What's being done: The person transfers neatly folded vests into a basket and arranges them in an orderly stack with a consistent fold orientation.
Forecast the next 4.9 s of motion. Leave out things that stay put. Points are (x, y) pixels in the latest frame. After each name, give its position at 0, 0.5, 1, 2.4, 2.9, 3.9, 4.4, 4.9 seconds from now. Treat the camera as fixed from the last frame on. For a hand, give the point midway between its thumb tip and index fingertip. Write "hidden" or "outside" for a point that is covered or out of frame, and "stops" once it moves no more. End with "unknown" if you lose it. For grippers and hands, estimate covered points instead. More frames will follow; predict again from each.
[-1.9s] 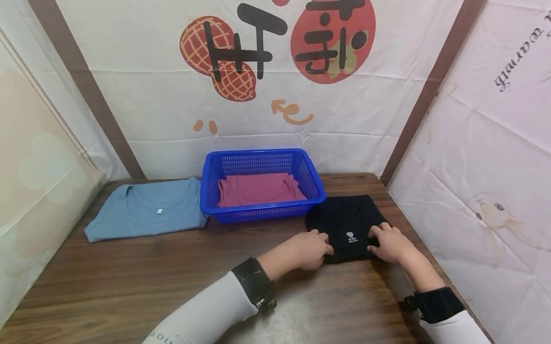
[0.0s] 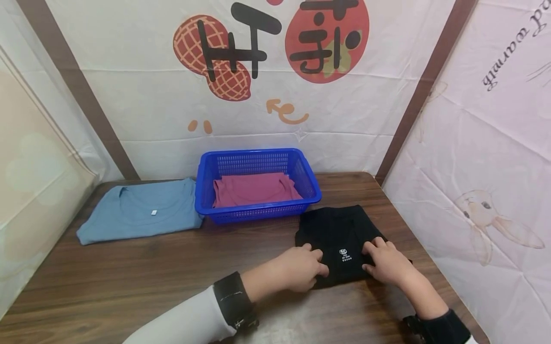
black folded vest with white logo: (339, 244) (336, 247) (330, 248) (306, 252) (296, 254) (275, 257) (267, 259) (267, 259)
left hand: (310, 278) (306, 283) (300, 284) (270, 289) (258, 290) (230, 296) (219, 299) (219, 296)
right hand: (351, 261) (348, 263) (342, 263) (319, 267) (309, 268) (286, 275) (277, 277) (278, 276)

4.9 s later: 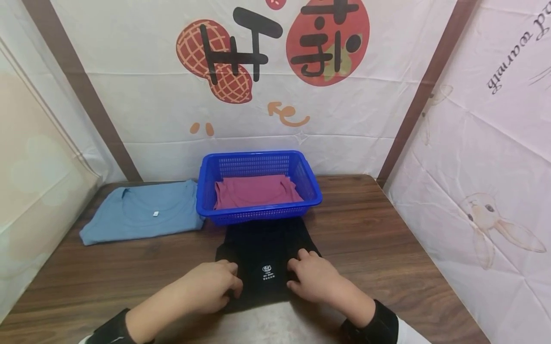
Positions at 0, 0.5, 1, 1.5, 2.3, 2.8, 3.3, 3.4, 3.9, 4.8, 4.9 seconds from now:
left hand: (219, 297) (226, 290) (235, 282) (238, 281) (233, 265) (216, 260) (223, 257) (222, 257) (222, 251) (221, 245) (220, 244)
right hand: (278, 278) (279, 272) (285, 240) (287, 245) (288, 251) (288, 251) (287, 252) (287, 252) (285, 244) (288, 243) (289, 241)

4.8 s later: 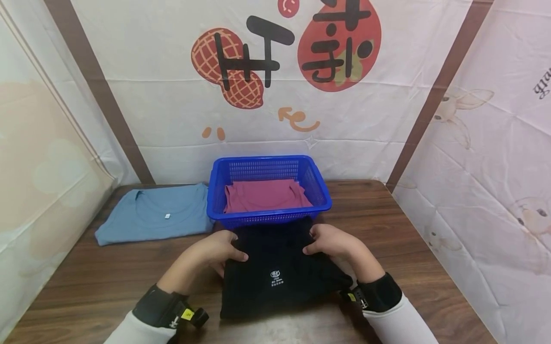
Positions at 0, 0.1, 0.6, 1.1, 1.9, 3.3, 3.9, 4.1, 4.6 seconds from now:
black folded vest with white logo: (276, 268) (276, 265) (278, 263) (278, 261) (279, 238) (274, 220) (271, 209) (270, 205) (269, 197)
left hand: (231, 248) (229, 246) (229, 240) (233, 239) (228, 215) (225, 199) (224, 189) (224, 186) (223, 179)
right hand: (297, 247) (299, 245) (302, 241) (305, 240) (305, 219) (299, 204) (296, 194) (294, 192) (291, 183)

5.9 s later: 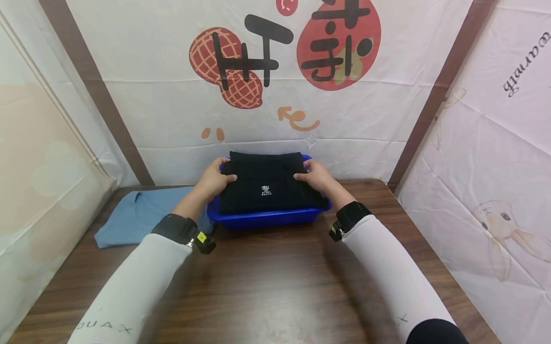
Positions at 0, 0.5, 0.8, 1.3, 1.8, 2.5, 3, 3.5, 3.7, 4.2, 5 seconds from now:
left hand: (222, 167) (222, 168) (223, 168) (223, 170) (224, 172) (224, 176) (222, 176) (222, 177) stops
right hand: (287, 172) (286, 173) (285, 172) (284, 174) (284, 177) (284, 181) (285, 183) (286, 184) stops

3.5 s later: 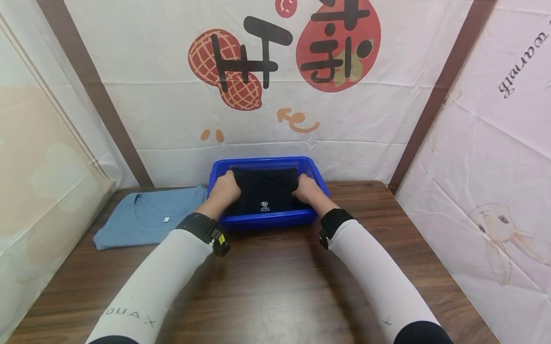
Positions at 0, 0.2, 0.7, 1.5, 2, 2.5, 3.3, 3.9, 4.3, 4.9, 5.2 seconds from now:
left hand: (222, 179) (222, 180) (222, 180) (223, 183) (223, 185) (224, 187) (228, 184) (230, 184) (231, 188) (234, 195) (232, 197)
right hand: (285, 186) (285, 186) (287, 187) (285, 188) (287, 188) (287, 187) (284, 187) (279, 187) (279, 191) (271, 196) (267, 198)

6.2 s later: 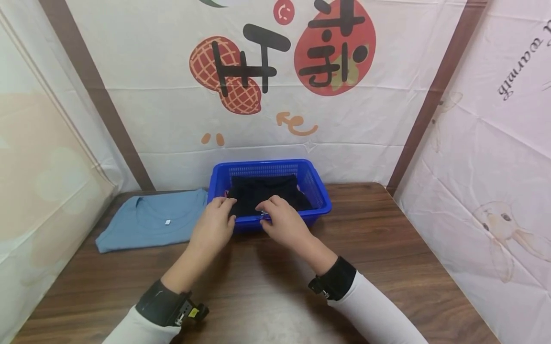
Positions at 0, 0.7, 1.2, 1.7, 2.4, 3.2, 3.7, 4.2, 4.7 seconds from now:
light blue folded vest: (159, 220) (159, 220) (159, 220) (159, 220) (159, 220) (159, 220) (156, 226) (155, 229) (153, 235)
left hand: (224, 207) (223, 210) (195, 205) (157, 220) (150, 231) (148, 237) (146, 237) (144, 241) (143, 247)
right hand: (248, 215) (236, 230) (222, 241) (206, 247) (187, 245) (178, 250) (180, 252) (181, 251) (181, 259)

